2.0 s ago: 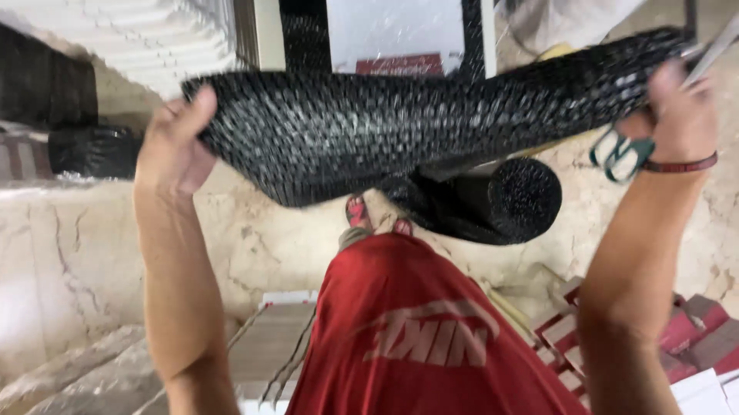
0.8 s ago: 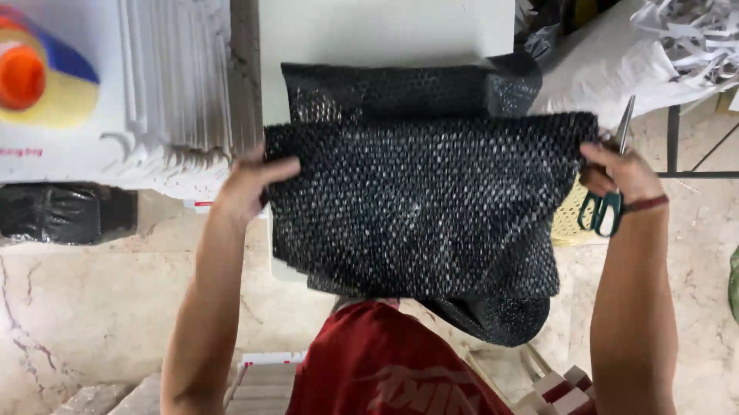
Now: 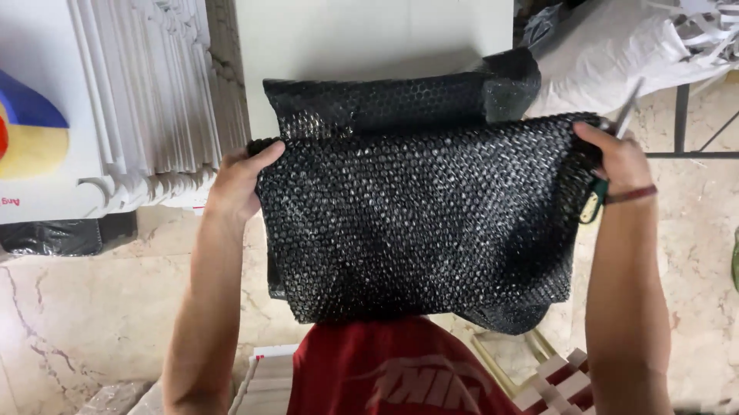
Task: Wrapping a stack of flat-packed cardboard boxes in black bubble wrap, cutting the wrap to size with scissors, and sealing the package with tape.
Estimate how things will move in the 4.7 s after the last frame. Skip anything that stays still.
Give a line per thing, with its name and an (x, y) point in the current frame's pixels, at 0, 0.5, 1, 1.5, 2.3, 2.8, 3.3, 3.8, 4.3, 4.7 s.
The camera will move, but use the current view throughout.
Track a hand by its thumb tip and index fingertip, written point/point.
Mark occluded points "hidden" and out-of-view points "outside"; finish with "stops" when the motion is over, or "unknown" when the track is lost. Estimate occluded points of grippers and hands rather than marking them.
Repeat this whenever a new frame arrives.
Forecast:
black bubble wrap sheet: (418, 213) (412, 209) (412, 208) (418, 225) (449, 370) outside outside outside outside outside
teal-handled scissors: (605, 167) (590, 159) (582, 151) (597, 171) outside outside outside outside outside outside
left hand: (280, 144)/(276, 150) (287, 129)/(273, 136) (277, 136)/(271, 135) (265, 182)/(253, 159) outside outside outside outside outside outside
right hand: (582, 126)/(592, 130) (564, 120)/(565, 128) (556, 116)/(561, 123) (566, 133)/(576, 143) outside outside outside outside outside outside

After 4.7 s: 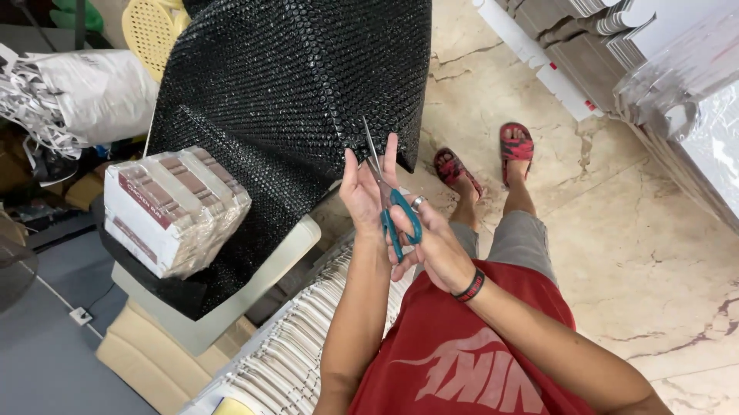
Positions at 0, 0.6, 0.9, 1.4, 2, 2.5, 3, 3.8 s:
black bubble wrap sheet: (289, 115) (284, 113) (278, 121) (296, 131) (307, 143) (299, 137) (292, 133) (266, 134)
teal-handled scissors: (388, 198) (380, 169) (375, 163) (396, 184) (404, 170) (384, 123) (356, 57) hidden
left hand: (343, 144)/(376, 170) (349, 138)/(371, 160) (355, 147)/(372, 160) (381, 163)/(395, 185) (389, 194)/(405, 203) (384, 219)/(394, 227) (378, 238)/(376, 253) (364, 259)/(357, 248)
right hand: (390, 207)/(382, 205) (381, 172)/(381, 180) (379, 167)/(377, 172) (400, 178)/(393, 192) (401, 164)/(402, 179) (383, 121)/(384, 137) (353, 57)/(361, 74) outside

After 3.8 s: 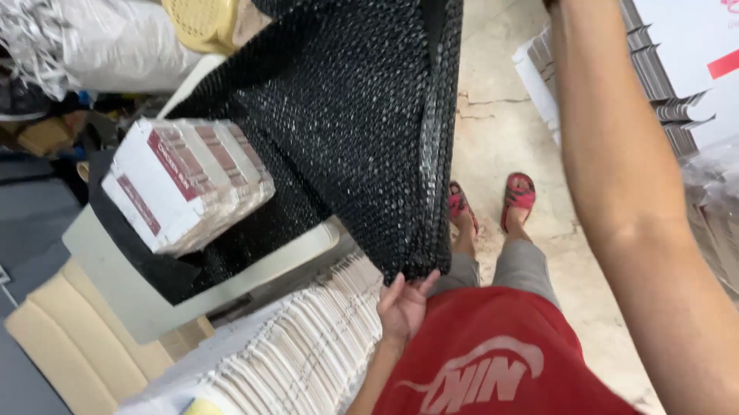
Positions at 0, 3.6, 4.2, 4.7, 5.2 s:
black bubble wrap sheet: (335, 133) (116, 186) (142, 234) (167, 250) (151, 226)
teal-handled scissors: hidden hidden (48, 313) (179, 409) hidden
left hand: (403, 278)/(400, 266) (81, 316)/(92, 307) (139, 186)/(117, 209) (137, 218)/(119, 231) (192, 264)/(194, 303)

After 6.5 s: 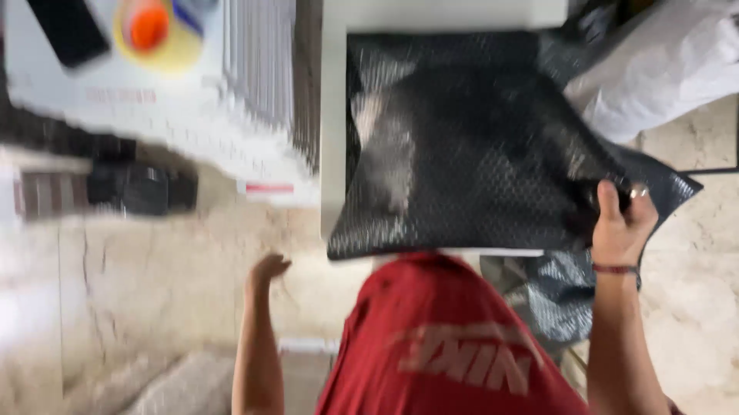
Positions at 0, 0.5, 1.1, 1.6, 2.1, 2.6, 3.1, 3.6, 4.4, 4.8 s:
black bubble wrap sheet: (462, 150) (467, 157) (459, 162) (455, 154) (474, 163) (459, 144) (447, 142) (448, 147) (432, 143) (486, 150)
left hand: (288, 260)/(280, 253) (391, 227)/(401, 220) (331, 178)/(324, 159) (345, 172)/(347, 176) (347, 192)/(334, 208) (461, 74)/(467, 72) (446, 103)/(459, 66) outside (493, 182)/(498, 180) (570, 102)/(581, 91)
right hand: (612, 175)/(613, 190) (595, 198)/(594, 203) (578, 198)/(575, 206) (585, 197)/(589, 196) (596, 200)/(602, 214) (473, 157)/(475, 133) (509, 89)/(505, 57) (517, 9)/(528, 14) outside outside

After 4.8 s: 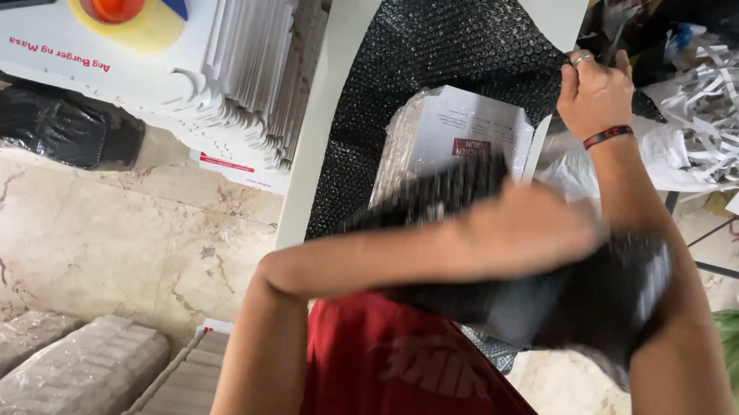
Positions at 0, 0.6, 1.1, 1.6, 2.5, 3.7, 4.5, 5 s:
black bubble wrap sheet: (473, 225) (468, 187) (436, 189) (446, 193) (444, 201) (468, 205) (455, 204) (482, 208)
left hand: (571, 222)/(585, 216) (506, 128)/(491, 112) (376, 76)/(358, 68) (367, 133)/(359, 150) (428, 82)/(427, 88) (500, 177)/(526, 150) (494, 173)/(524, 157) (496, 170)/(524, 156)
right hand: (571, 66)/(572, 60) (556, 128)/(547, 134) (506, 158)/(512, 141) (549, 128)/(556, 126) (515, 178)/(509, 167) (534, 299)/(542, 289) (557, 184)/(523, 188) (623, 181)/(595, 185)

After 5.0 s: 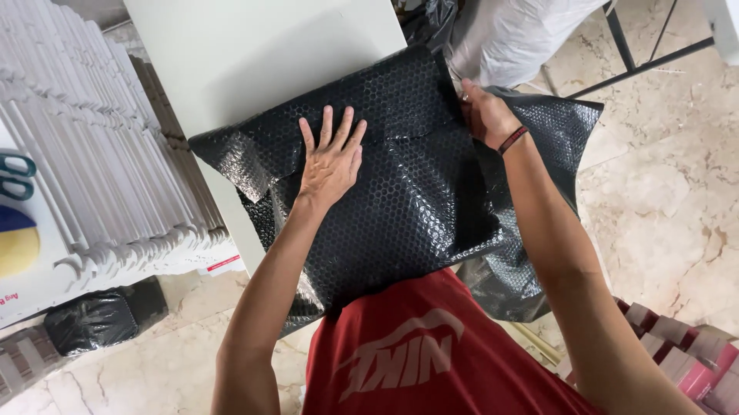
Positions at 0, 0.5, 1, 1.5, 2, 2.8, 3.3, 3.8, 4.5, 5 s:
black bubble wrap sheet: (369, 184) (361, 191) (330, 204) (332, 212) (338, 205) (318, 195) (310, 211) (306, 201) (324, 193) (321, 195)
left hand: (357, 146)/(368, 119) (352, 147)/(354, 120) (348, 111)/(348, 92) (342, 107)/(346, 87) (368, 139)/(371, 121) (196, 185)/(236, 182) (235, 174)/(235, 188) (228, 190)/(198, 169) (352, 181)/(333, 157) (333, 183)/(329, 160)
right hand: (462, 77)/(447, 95) (427, 88)/(437, 94) (325, 214)/(313, 172) (324, 221)/(311, 177) (348, 201)/(345, 185) (310, 142)/(299, 120) (310, 173)/(294, 125) (326, 151)/(307, 137) (328, 149)/(321, 141) (321, 162)/(316, 147)

